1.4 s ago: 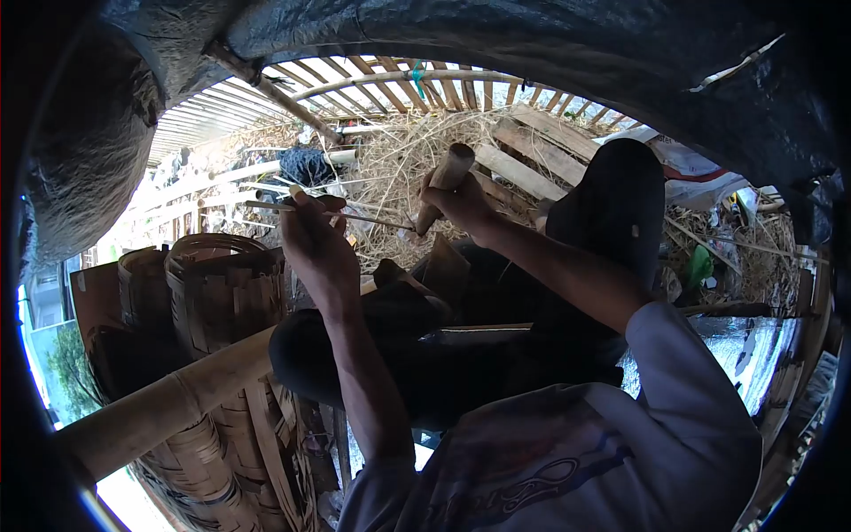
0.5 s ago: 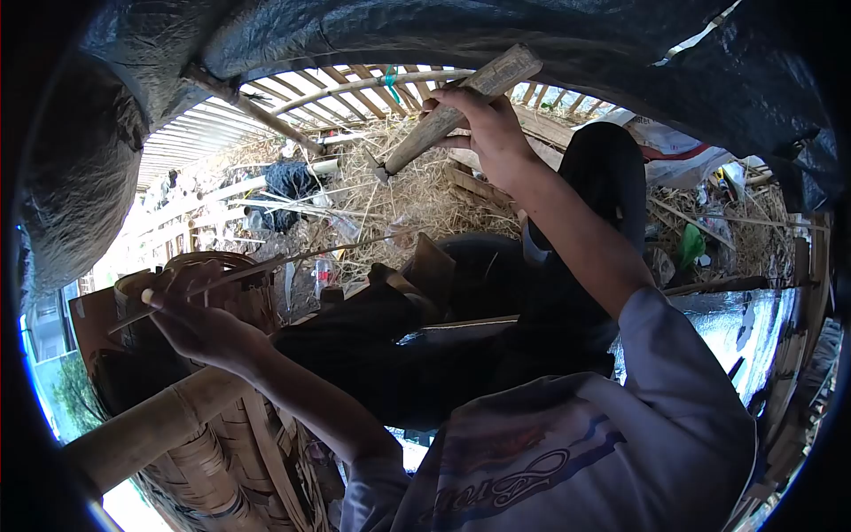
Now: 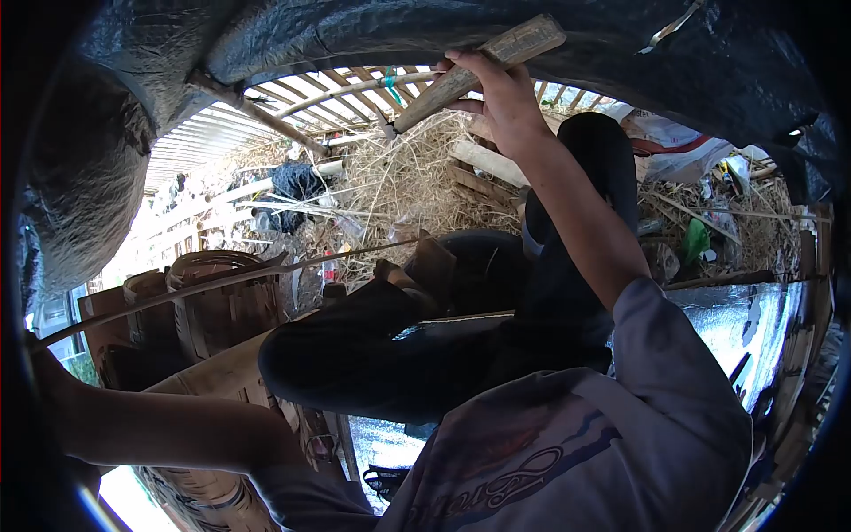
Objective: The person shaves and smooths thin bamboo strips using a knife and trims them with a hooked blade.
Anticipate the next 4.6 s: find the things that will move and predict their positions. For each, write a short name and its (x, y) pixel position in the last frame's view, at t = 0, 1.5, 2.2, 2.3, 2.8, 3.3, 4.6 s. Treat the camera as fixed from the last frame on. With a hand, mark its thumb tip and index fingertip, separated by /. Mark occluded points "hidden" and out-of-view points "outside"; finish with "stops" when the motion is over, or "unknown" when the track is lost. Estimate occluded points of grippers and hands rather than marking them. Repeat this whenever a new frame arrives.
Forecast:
thin bamboo strip: (179, 294) (332, 293) (333, 288) (322, 292) (319, 307) (309, 316) (298, 318)
hooked blade with wooden handle: (455, 84) (489, 166) (493, 213) (497, 212) (496, 216) (481, 221) (458, 222)
right hand: (459, 56)/(451, 55) (480, 154)/(482, 150) (484, 211)/(485, 208) (486, 209)/(487, 207) (491, 211)/(493, 207) (479, 210)/(481, 209) (449, 222)/(453, 220)

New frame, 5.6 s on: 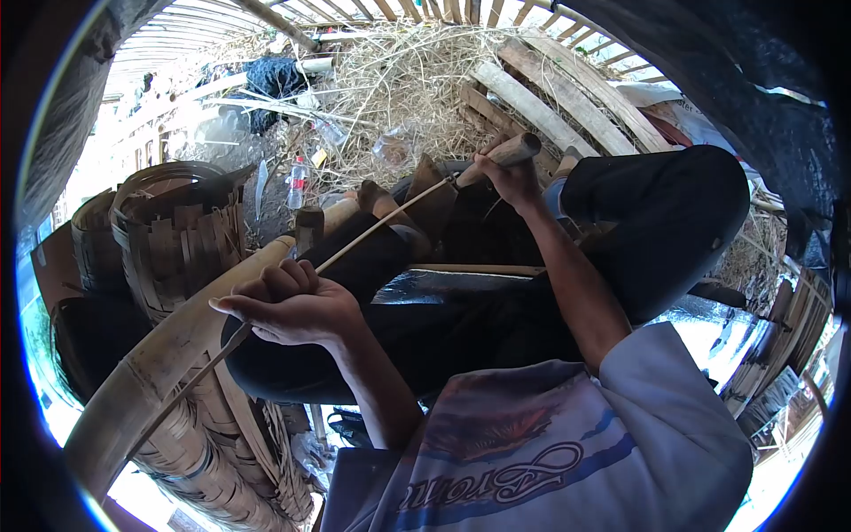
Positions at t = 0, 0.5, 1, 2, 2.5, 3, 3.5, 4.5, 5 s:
right hand: (479, 160)/(486, 159) (468, 168)/(475, 166) (471, 161)/(477, 161) (467, 167)/(473, 166) (474, 154)/(479, 150) (474, 151)/(479, 149) (464, 162)/(470, 157) (470, 157)/(474, 154) (470, 151)/(476, 145)

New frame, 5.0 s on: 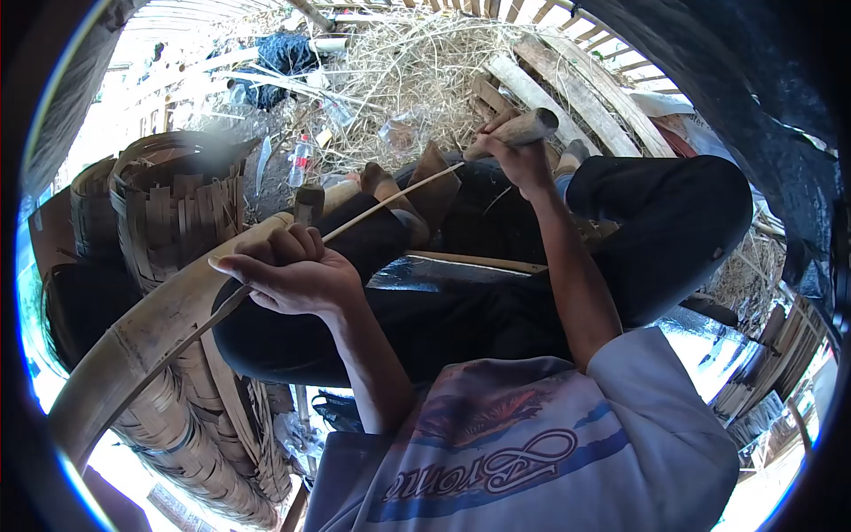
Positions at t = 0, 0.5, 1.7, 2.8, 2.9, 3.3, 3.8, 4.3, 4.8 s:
thin bamboo strip: (278, 271) (277, 269) (281, 267) (292, 268) (296, 269) (297, 265) (299, 261) (298, 279) (321, 287)
hooked blade with wooden handle: (500, 138) (491, 150) (492, 148) (508, 133) (511, 130) (501, 137) (504, 134) (525, 142) (532, 154)
left hand: (213, 261)/(273, 272) (213, 259)/(273, 274) (221, 260)/(278, 267) (234, 258)/(289, 265) (239, 262)/(293, 269) unknown
right hand: (480, 140)/(486, 135) (473, 157)/(477, 151) (474, 149)/(481, 144) (486, 138)/(492, 130) (487, 140)/(491, 129) (478, 149)/(481, 140) (482, 145)/(487, 137) (510, 149)/(513, 144) (514, 153)/(518, 147)

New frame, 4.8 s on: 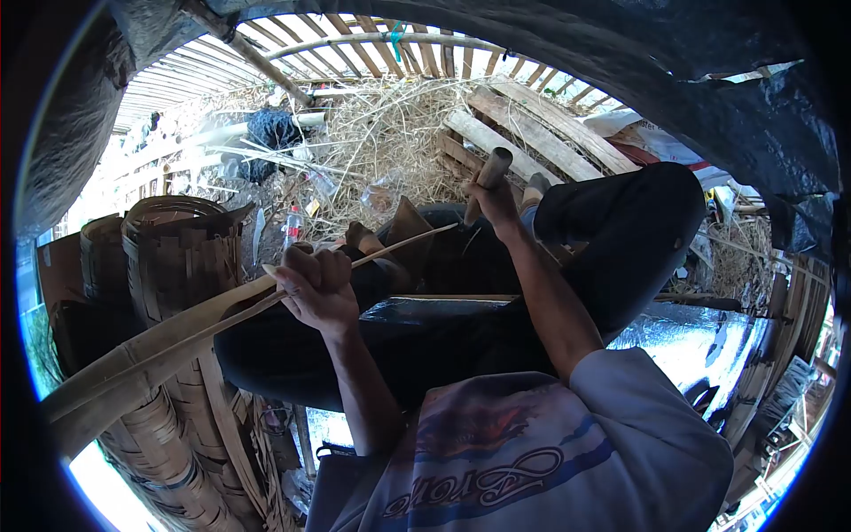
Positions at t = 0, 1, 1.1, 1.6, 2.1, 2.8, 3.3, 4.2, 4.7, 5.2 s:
thin bamboo strip: (300, 286) (297, 317) (299, 314) (297, 319) (296, 317) (293, 312) (288, 312) (279, 311) (281, 311) (292, 308)
hooked blade with wooden handle: (484, 188) (472, 201) (465, 197) (466, 184) (470, 187) (480, 178) (481, 193) (465, 196) (458, 197) (453, 192)
left hand: (269, 270)/(309, 286) (263, 316)/(310, 315) (263, 314)/(311, 314) (263, 314)/(309, 316) (261, 311)/(308, 312) (259, 304)/(305, 308) unknown
right hand: (468, 189)/(471, 184) (446, 184)/(461, 183) (442, 188)/(453, 185) (443, 180)/(450, 180) (450, 188)/(460, 192) (455, 165)/(464, 174) (449, 187)/(464, 187) (439, 193)/(448, 198) (427, 195)/(436, 201) (428, 197)/(443, 205)

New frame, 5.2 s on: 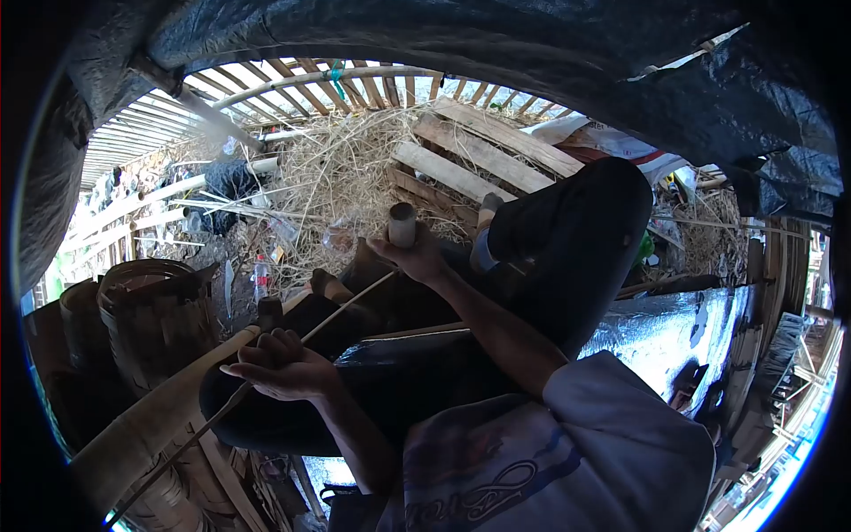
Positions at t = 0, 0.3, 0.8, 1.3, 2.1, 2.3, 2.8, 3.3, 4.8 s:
thin bamboo strip: (263, 375) (262, 376) (274, 373) (280, 377) stops
hooked blade with wooden handle: (402, 235) (396, 240) (417, 228) (418, 225) (417, 227) (428, 230) (427, 221) (416, 220) (436, 210)
left hand: (225, 365)/(269, 366) (228, 367)/(270, 368) (237, 372)/(282, 370) (248, 380)/(294, 370) (250, 367)/(297, 373) (248, 366)/(296, 373) (250, 370)/(293, 375) stops
right hand: (377, 244)/(394, 249) (380, 254)/(388, 247) (396, 237)/(410, 236) (397, 231)/(411, 234) (394, 238)/(408, 238) (402, 230)/(407, 238) (402, 223)/(410, 232) (386, 231)/(399, 232) (413, 204)/(421, 218)

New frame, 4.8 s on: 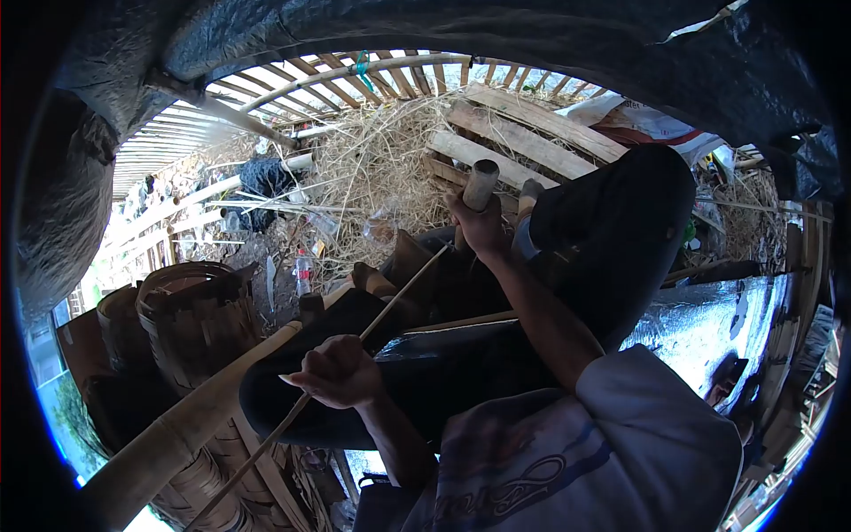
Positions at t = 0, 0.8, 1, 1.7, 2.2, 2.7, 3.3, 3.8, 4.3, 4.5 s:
thin bamboo strip: (319, 383) (314, 375) (317, 376) (313, 377) (307, 374) (218, 238) (174, 245) (117, 314) (174, 324) (180, 306)
hooked blade with wooden handle: (473, 202) (455, 211) (438, 230) (450, 217) (460, 210) (463, 207) (489, 242) outside outside (200, 500)
left hand: (285, 379)/(330, 381) (279, 370)/(326, 370) (282, 368)/(329, 368) (276, 374)/(322, 372) (275, 372)/(318, 370) (351, 240)/(345, 234) (275, 299)/(270, 273) (149, 340)/(137, 306) (202, 349)/(213, 345) (202, 329)/(216, 332)
right hand: (449, 197)/(458, 211) (425, 212)/(432, 214) (425, 237)/(432, 228) (431, 225)/(440, 222) (435, 214)/(443, 217) (448, 180)/(464, 181) (501, 206)/(519, 207) unknown

